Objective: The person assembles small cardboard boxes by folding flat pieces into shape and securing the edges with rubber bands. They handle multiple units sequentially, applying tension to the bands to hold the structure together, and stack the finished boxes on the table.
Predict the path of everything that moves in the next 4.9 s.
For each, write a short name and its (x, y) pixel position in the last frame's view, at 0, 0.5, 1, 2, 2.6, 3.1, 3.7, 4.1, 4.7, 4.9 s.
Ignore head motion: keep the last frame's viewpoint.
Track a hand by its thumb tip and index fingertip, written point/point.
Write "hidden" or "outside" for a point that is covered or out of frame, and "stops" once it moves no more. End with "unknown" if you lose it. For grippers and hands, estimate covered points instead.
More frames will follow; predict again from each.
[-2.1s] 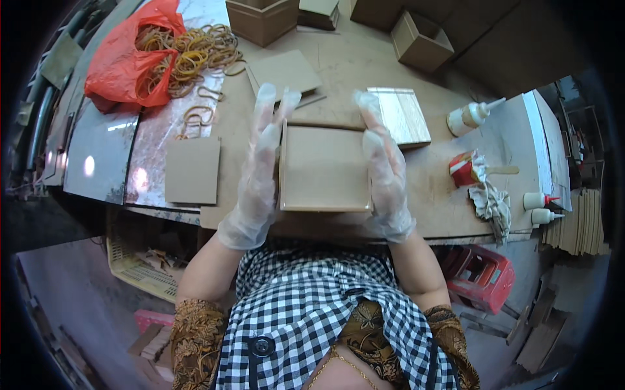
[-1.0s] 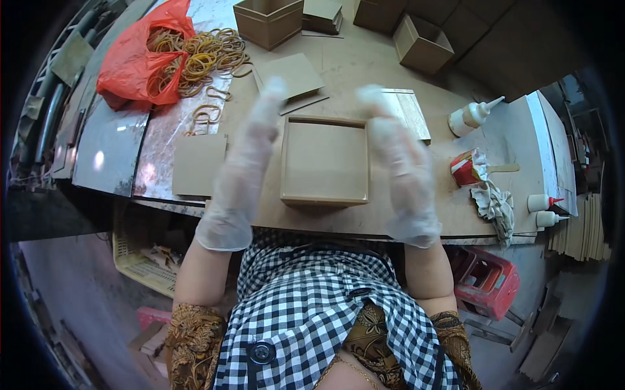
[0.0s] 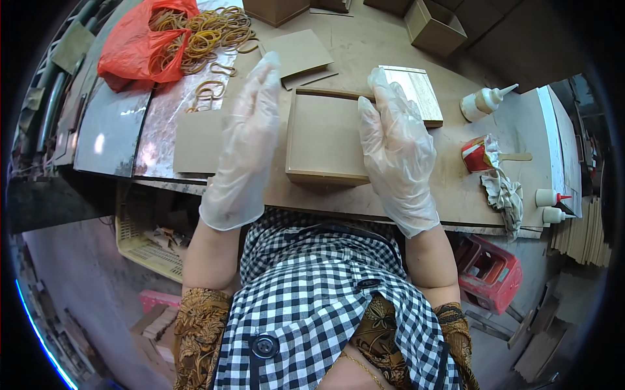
small open cardboard box: (327, 136) (334, 139) (335, 135) (342, 138) (341, 127) stops
left hand: (266, 80)/(267, 68) (306, 102)/(311, 73) (256, 78)/(287, 62) (299, 146)/(297, 132) (263, 127)/(293, 161) (281, 201)/(282, 67) (303, 194)/(303, 77) (291, 200)/(297, 76) (315, 72)/(328, 79) (316, 72)/(326, 74)
right hand: (364, 109)/(380, 77) (353, 116)/(369, 91) (410, 101)/(397, 84) (412, 182)/(395, 146) (430, 153)/(405, 138) (375, 202)/(402, 92) (368, 202)/(380, 94) (378, 202)/(388, 94) (375, 78)/(365, 89) (380, 80)/(362, 80)

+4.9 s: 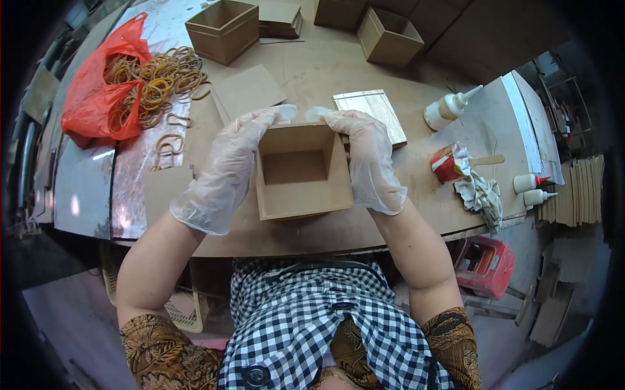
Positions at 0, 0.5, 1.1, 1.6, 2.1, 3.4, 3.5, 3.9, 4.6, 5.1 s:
left hand: (269, 116)/(280, 115) (269, 119)/(277, 114) (248, 187)/(247, 131) (269, 230)/(240, 191) (220, 207)/(241, 166) (268, 248)/(243, 127) (278, 248)/(248, 122) (281, 244)/(245, 126) (289, 238)/(250, 126) (286, 235)/(250, 127)
right hand: (336, 116)/(317, 117) (330, 118)/(326, 119) (386, 182)/(387, 149) (349, 218)/(365, 187) (352, 192)/(352, 176) (342, 224)/(343, 118) (342, 226)/(343, 119) (337, 221)/(338, 120) (346, 237)/(309, 143) (345, 230)/(309, 155)

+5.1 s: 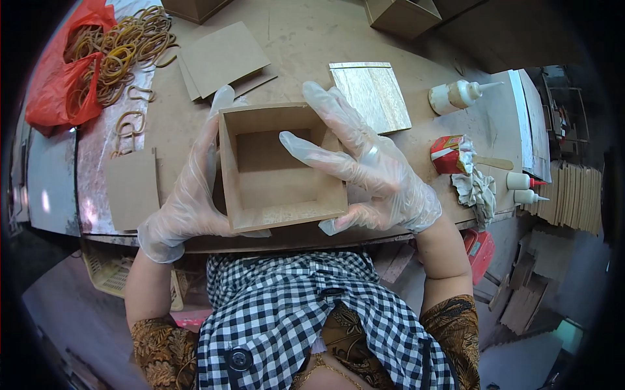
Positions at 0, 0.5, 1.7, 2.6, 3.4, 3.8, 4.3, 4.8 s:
small open cardboard box: (281, 167) (281, 163) (284, 187) stops
yellow rubber band: hidden hidden hidden (101, 39) (250, 205) (250, 89) (289, 217) (283, 233)
left hand: (264, 235)/(220, 102) (262, 247)/(233, 110) (93, 50)/(88, 57) (102, 40)/(102, 41) (211, 282)/(218, 166) (259, 84)/outside (166, 205)/(71, 155) (191, 231)/(120, 174)
right hand: (334, 239)/(294, 146) (334, 236)/(300, 148) (401, 241)/(405, 161) (381, 229)/(401, 168) (259, 222)/(297, 201) (273, 110)/(310, 75) (388, 179)/(456, 114) (366, 203)/(411, 136)

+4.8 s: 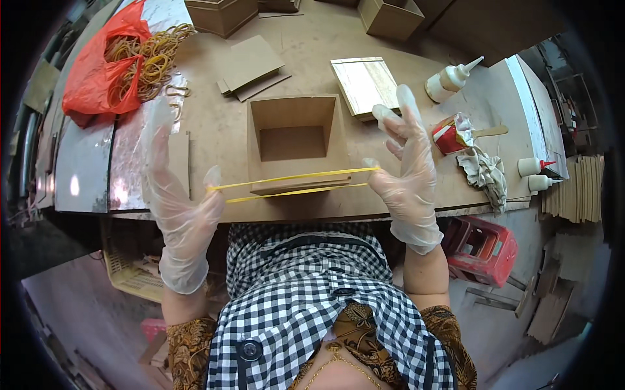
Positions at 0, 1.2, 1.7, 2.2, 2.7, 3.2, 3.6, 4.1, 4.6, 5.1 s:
small open cardboard box: (298, 144) (299, 149) (303, 149) (309, 142) (306, 137) (275, 141) (286, 140) stops
yellow rubber band: (295, 183) (296, 102) (294, 101) (254, 156) (263, 170) hidden hidden hidden hidden hidden
left hand: (214, 186)/(163, 128) (246, 112)/(245, 68) (245, 118)/(254, 79) (248, 128)/(256, 102) (259, 119)/(245, 86) (200, 144)/(215, 110) (210, 152)/(219, 103) (218, 135)/(231, 104) (219, 148)/(220, 117) (273, 206)/(259, 121)
right hand: (370, 166)/(399, 102) (345, 104)/(339, 83) (345, 96)/(342, 78) (341, 114)/(343, 96) (349, 110)/(341, 94) (394, 119)/(365, 100) (368, 132)/(322, 96) (369, 129)/(326, 100) (360, 134)/(321, 105) (362, 139)/(330, 110)

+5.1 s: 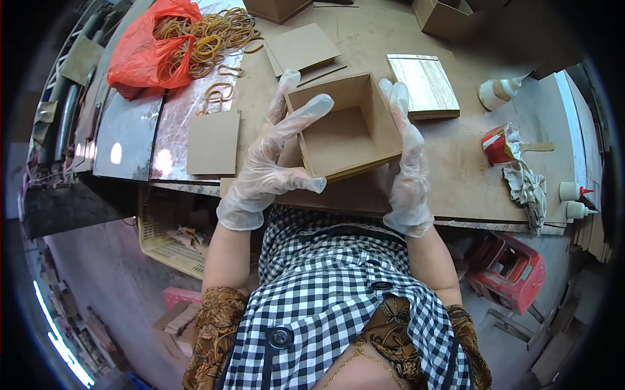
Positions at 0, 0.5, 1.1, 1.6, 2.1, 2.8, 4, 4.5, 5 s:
small open cardboard box: (344, 128) (342, 131) (341, 131) (341, 132) (345, 137) (350, 140) (349, 139) (347, 144) (347, 147)
left hand: (321, 193)/(316, 108) (313, 203)/(315, 101) (270, 107)/(279, 75) (269, 107)/(292, 75) (256, 127)/(292, 88) (280, 126)/(300, 101) (266, 126)/(298, 93) (280, 120)/(298, 90) (275, 124)/(295, 98)
right hand: (416, 138)/(386, 105) (423, 134)/(390, 95) (414, 81)/(371, 59) (414, 86)/(365, 68) (424, 106)/(390, 80) (442, 128)/(397, 89) (412, 138)/(394, 96) (405, 141)/(389, 112) (404, 158)/(392, 125)

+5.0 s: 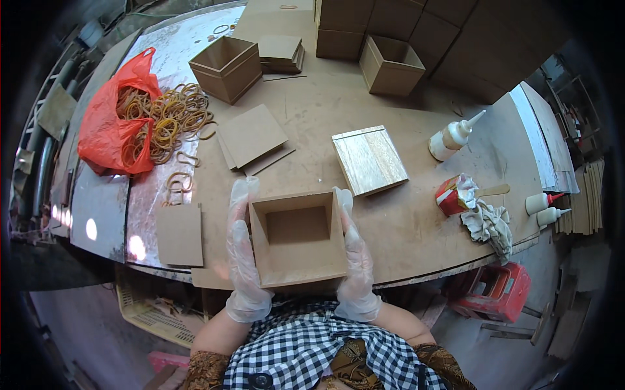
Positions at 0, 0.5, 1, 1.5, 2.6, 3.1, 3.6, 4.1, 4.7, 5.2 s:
small open cardboard box: (298, 239) (296, 238) (295, 238) (299, 237) (342, 62) (346, 63) (347, 64) (343, 54) (304, 197) (297, 255)
small open cardboard box: (226, 68) (226, 68) (226, 68) (226, 68) (226, 68) (226, 68) (226, 68) (230, 54) (173, 217) (218, 261)
small open cardboard box: (392, 65) (392, 65) (392, 65) (392, 65) (392, 65) (392, 65) (413, 66) (402, 55) (426, 216) (389, 277)
left hand: (230, 228)/(247, 194) (232, 227)/(247, 190) (236, 227)/(249, 194) (198, 239)/(212, 190) (246, 258)/(242, 241) (253, 260)/(250, 243) (203, 97)/(202, 60) (239, 83)/(241, 73) (222, 256)/(221, 253) (236, 282)/(247, 270)
right hand: (352, 242)/(340, 208) (331, 232)/(337, 175) (330, 230)/(334, 182) (362, 234)/(364, 187) (372, 89)/(368, 63) (351, 71)/(356, 65) (366, 35)/(380, 34) (370, 54)/(372, 53) (371, 211)/(375, 176) (338, 268)/(365, 227)

